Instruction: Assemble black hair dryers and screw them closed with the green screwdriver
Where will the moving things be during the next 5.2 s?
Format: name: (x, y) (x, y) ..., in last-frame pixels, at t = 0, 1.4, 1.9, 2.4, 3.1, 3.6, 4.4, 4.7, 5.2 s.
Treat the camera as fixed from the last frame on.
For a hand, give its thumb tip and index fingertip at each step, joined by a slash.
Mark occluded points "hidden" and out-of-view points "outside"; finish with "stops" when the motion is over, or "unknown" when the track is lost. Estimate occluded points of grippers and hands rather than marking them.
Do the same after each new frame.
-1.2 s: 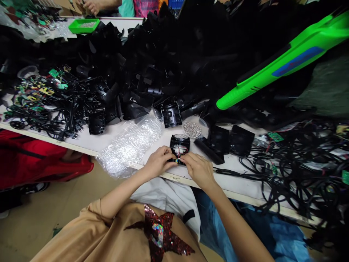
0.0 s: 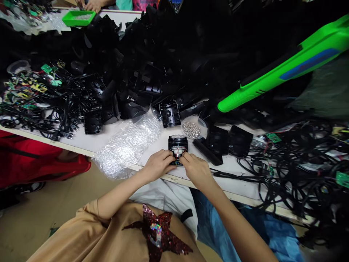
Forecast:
left hand: (176, 166)/(174, 160) (178, 165)/(181, 156) (177, 166)/(178, 159) (177, 165)/(175, 163) (179, 164)/(185, 153) (179, 163)/(185, 153) (177, 162)/(185, 154) (179, 162)/(187, 152) (180, 161)/(187, 152)
right hand: (184, 161)/(181, 162) (187, 162)/(186, 162) (188, 162)/(187, 161) (189, 163)/(187, 161) (190, 161)/(185, 156) (191, 162)/(189, 165) (191, 162)/(187, 161) (190, 161)/(188, 158) (193, 163)/(188, 158)

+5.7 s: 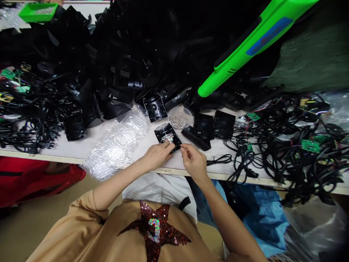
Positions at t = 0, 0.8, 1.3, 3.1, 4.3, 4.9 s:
black hair dryer cover shell: hidden hidden hidden (261, 79) (208, 167) (208, 160)
left hand: (171, 154)/(172, 149) (174, 153)/(173, 150) (173, 152)/(174, 151) (157, 150)/(158, 142) (187, 201)/(177, 154) (168, 157)/(157, 126)
right hand: (183, 148)/(180, 146) (183, 147)/(179, 148) (182, 147)/(177, 147) (274, 67)/(268, 69) (194, 183)/(201, 159) (207, 167)/(209, 151)

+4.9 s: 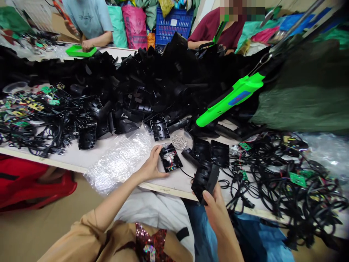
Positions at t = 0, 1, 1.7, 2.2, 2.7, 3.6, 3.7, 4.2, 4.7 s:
black hair dryer housing half with wiring: (170, 158) (166, 171) (166, 171) (167, 171) (167, 172) (170, 172) stops
black hair dryer cover shell: (205, 182) (166, 170) (166, 169) (166, 168) (166, 170) (173, 170) stops
left hand: (169, 176)/(161, 145) (165, 191)/(156, 155) (165, 192)/(154, 155) (165, 191)/(155, 154) (167, 193)/(158, 155) (167, 175)/(181, 166) (167, 175)/(181, 166) (171, 187)/(181, 167) (172, 187)/(179, 168)
right hand: (204, 189)/(207, 174) (164, 179)/(175, 160) (163, 176)/(172, 160) (163, 181)/(174, 162) (163, 183)/(174, 163) (185, 180)/(181, 180) (185, 180)/(181, 180) (186, 181)/(182, 181) (188, 184)/(182, 180)

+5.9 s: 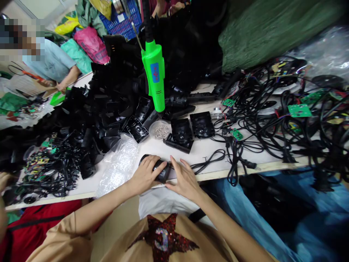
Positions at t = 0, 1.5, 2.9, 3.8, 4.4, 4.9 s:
black hair dryer housing half with wiring: (158, 170) (160, 165) (163, 170) (162, 174) stops
left hand: (163, 181)/(166, 162) (162, 172)/(169, 159) (162, 179)/(165, 158) (155, 175)/(153, 158) (147, 169)/(155, 158) (149, 176)/(158, 160)
right hand: (166, 182)/(171, 155) (165, 177)/(170, 154) (167, 179)/(170, 158) (170, 184)/(170, 160) (174, 182)/(169, 159) (172, 181)/(170, 159)

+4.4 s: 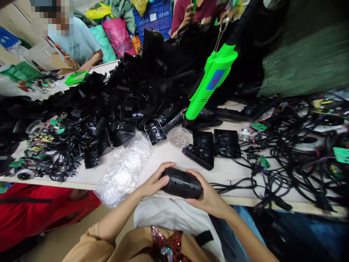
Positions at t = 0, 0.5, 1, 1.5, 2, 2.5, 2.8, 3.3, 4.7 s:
black hair dryer housing half with wiring: (182, 186) (183, 187) (183, 187) (181, 184) (180, 184) (180, 180) (179, 173) (177, 171) (176, 171)
black hair dryer cover shell: (183, 180) (184, 180) (184, 181) (181, 178) (181, 178) (180, 176) (179, 172) stops
left hand: (168, 177)/(175, 166) (171, 186)/(179, 169) (176, 192)/(177, 171) (176, 191)/(174, 167) (175, 184)/(173, 166) (175, 179)/(173, 165) (171, 168)/(169, 154) (167, 156)/(166, 149) (154, 154)/(156, 152)
right hand: (189, 197)/(187, 170) (188, 196)/(188, 170) (187, 196)/(189, 171) (185, 192)/(186, 167) (183, 192)/(185, 168) (181, 192)/(186, 168) (183, 174)/(186, 170) (189, 167)/(187, 164) (179, 153)/(173, 149)

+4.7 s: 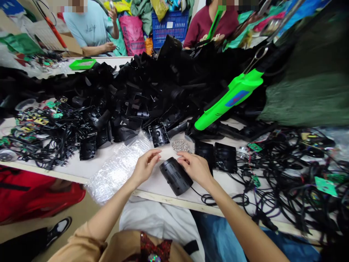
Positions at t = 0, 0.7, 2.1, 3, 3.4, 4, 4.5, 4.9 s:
left hand: (158, 156)/(160, 154) (161, 169)/(161, 170) (165, 163)/(164, 158) (180, 142)/(178, 143) (174, 173)/(177, 170) (175, 187)/(180, 185) (173, 195)/(182, 171) (172, 193)/(179, 173)
right hand: (181, 159)/(176, 155) (181, 167)/(176, 156) (177, 171)/(177, 158) (184, 143)/(183, 146) (195, 170)/(192, 171) (190, 174)/(186, 174) (193, 178)/(187, 177) (189, 174)/(181, 174)

